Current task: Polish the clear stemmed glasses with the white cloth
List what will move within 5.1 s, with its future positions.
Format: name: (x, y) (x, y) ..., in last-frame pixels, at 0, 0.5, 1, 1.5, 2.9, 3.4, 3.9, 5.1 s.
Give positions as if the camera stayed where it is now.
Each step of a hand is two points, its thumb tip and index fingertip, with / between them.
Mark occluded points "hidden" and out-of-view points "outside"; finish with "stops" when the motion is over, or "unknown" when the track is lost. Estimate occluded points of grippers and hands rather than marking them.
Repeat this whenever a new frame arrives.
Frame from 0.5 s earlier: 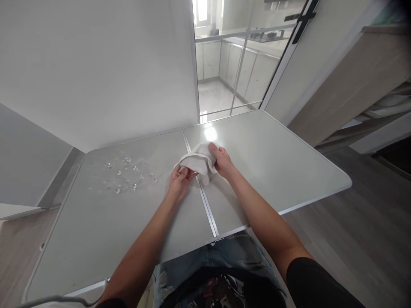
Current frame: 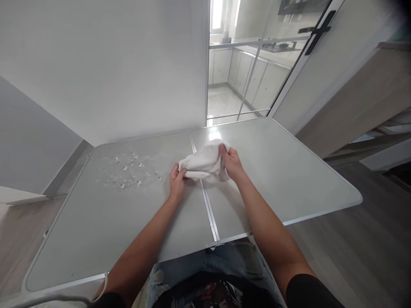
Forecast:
white cloth: (205, 163) (205, 165) (199, 167) (203, 163) (197, 164) (198, 169) (197, 168) (200, 173)
clear stemmed glass: (159, 175) (159, 175) (159, 175) (183, 176) (193, 170) (195, 173) (195, 171) (198, 175)
left hand: (188, 169)/(185, 165) (192, 170)/(188, 162) (192, 169)/(191, 173) (187, 177)/(187, 176) (192, 175)/(191, 165) (197, 180)/(194, 167) (194, 175)/(192, 165) (192, 177)/(194, 173)
right hand: (222, 145)/(216, 152) (216, 164)/(214, 152) (208, 157)/(212, 164) (208, 156)/(208, 155) (200, 164)/(199, 158) (203, 170)/(196, 157) (203, 163)/(197, 153) (206, 172)/(195, 167)

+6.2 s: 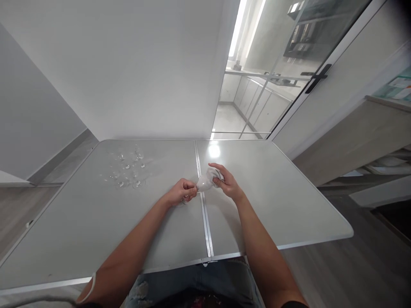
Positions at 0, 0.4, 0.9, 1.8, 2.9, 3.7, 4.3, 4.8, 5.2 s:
white cloth: (209, 178) (213, 167) (203, 172) (208, 174) (198, 180) (198, 175) (193, 178) (196, 182) (194, 174)
clear stemmed glass: (200, 186) (195, 175) (195, 173) (198, 174) (194, 173) (187, 172) stops
left hand: (199, 190)/(193, 198) (196, 180)/(196, 179) (193, 177)/(193, 185) (197, 179)/(196, 187) (195, 178)/(195, 185) (191, 177)/(186, 167) (184, 172)/(184, 166) (182, 172)/(188, 166) (186, 173)/(187, 166)
right hand: (214, 179)/(209, 165) (218, 167)/(217, 162) (200, 178)/(196, 173) (210, 170)/(204, 162) (203, 169)/(195, 167) (197, 175)/(198, 168) (191, 184)/(192, 177) (193, 181)/(190, 181) (192, 181)/(195, 181)

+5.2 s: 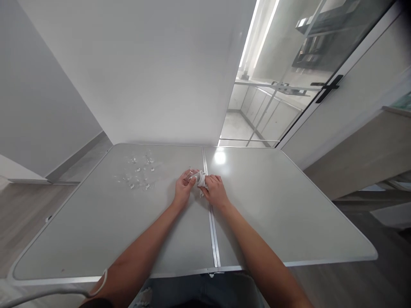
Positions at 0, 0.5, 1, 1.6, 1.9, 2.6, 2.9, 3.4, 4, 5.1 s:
white cloth: (202, 180) (202, 182) (201, 184) (202, 182) (205, 180) (210, 176) (208, 178) (210, 178) (206, 179) (213, 185)
left hand: (195, 178)/(195, 171) (193, 178)/(195, 173) (193, 178)/(195, 173) (193, 178)/(194, 172) (191, 176)/(188, 170) (191, 176)/(183, 169) (191, 176)/(184, 170) (190, 176)/(183, 169) (189, 176)/(181, 169) (197, 182)/(187, 170)

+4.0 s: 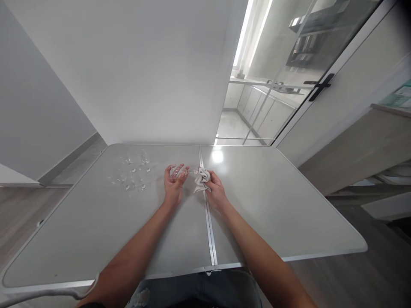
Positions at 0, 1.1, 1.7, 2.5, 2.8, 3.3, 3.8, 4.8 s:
white cloth: (202, 178) (210, 184) (238, 171) (233, 170) (232, 171) (176, 180) (173, 184) (212, 185)
clear stemmed glass: (183, 172) (188, 177) (240, 165) (234, 161) (234, 162) (232, 165) stops
clear stemmed glass: (143, 187) (143, 187) (143, 187) (143, 187) (143, 187) (143, 187) (163, 174) (188, 175)
left hand: (185, 175)/(177, 169) (193, 181)/(184, 169) (200, 185)/(201, 181) (199, 184)/(200, 195) (195, 180)/(197, 192) unknown
right hand: (205, 179)/(205, 172) (205, 180)/(203, 181) (237, 170)/(237, 173) (231, 167)/(233, 168) (231, 169)/(234, 168) (167, 177)/(166, 166) (166, 173)/(170, 174) (221, 165)/(215, 175)

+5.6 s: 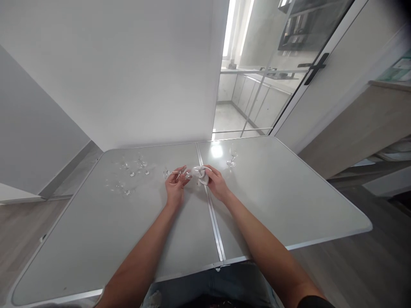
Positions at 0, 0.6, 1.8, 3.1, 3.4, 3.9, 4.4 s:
white cloth: (202, 175) (194, 173) (196, 175) (208, 179) (209, 180) (210, 178) (221, 171)
clear stemmed glass: (184, 173) (184, 173) (185, 175) (202, 183) (202, 187) (203, 184) (203, 180)
left hand: (184, 175)/(183, 169) (184, 174)/(183, 169) (184, 176)/(183, 172) (200, 187)/(201, 176) (201, 187)/(201, 195) (204, 188)/(202, 177) (203, 185)/(199, 175)
right hand: (204, 171)/(200, 171) (201, 179)/(196, 173) (204, 175)/(207, 172) (209, 169)/(212, 175) (213, 170)/(213, 175) (211, 168)/(214, 173) (220, 164)/(223, 166)

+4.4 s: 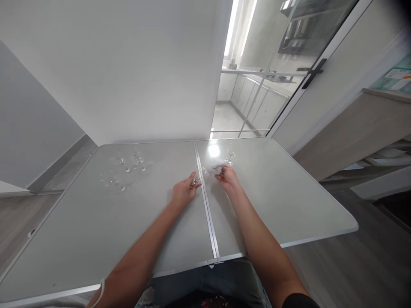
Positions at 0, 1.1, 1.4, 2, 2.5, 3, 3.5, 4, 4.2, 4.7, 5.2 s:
white cloth: (218, 170) (207, 173) (207, 176) (199, 168) (203, 174) (203, 168) (194, 162) (208, 175) (200, 173) (190, 179) (193, 187)
clear stemmed glass: (200, 179) (191, 176) (187, 174) (192, 174) (198, 181) (199, 178) (191, 175) (205, 181) (196, 175) (183, 171) (187, 173)
left hand: (199, 184)/(196, 173) (187, 177)/(196, 172) (184, 173)/(193, 169) (194, 177)/(193, 169) (203, 191)/(197, 195) (197, 183)/(196, 191) (194, 177)/(192, 186) (205, 190)/(197, 192) (197, 180)/(193, 186) (181, 173)/(185, 168) (184, 175)/(189, 167)
right hand: (217, 163)/(220, 165) (210, 166)/(209, 163) (213, 168)/(213, 169) (208, 164)/(200, 165) (212, 168)/(210, 168) (207, 167)/(205, 164) (199, 177)/(192, 176) (209, 168)/(203, 174) (204, 166)/(199, 168) (187, 180)/(188, 179) (189, 187)/(187, 187)

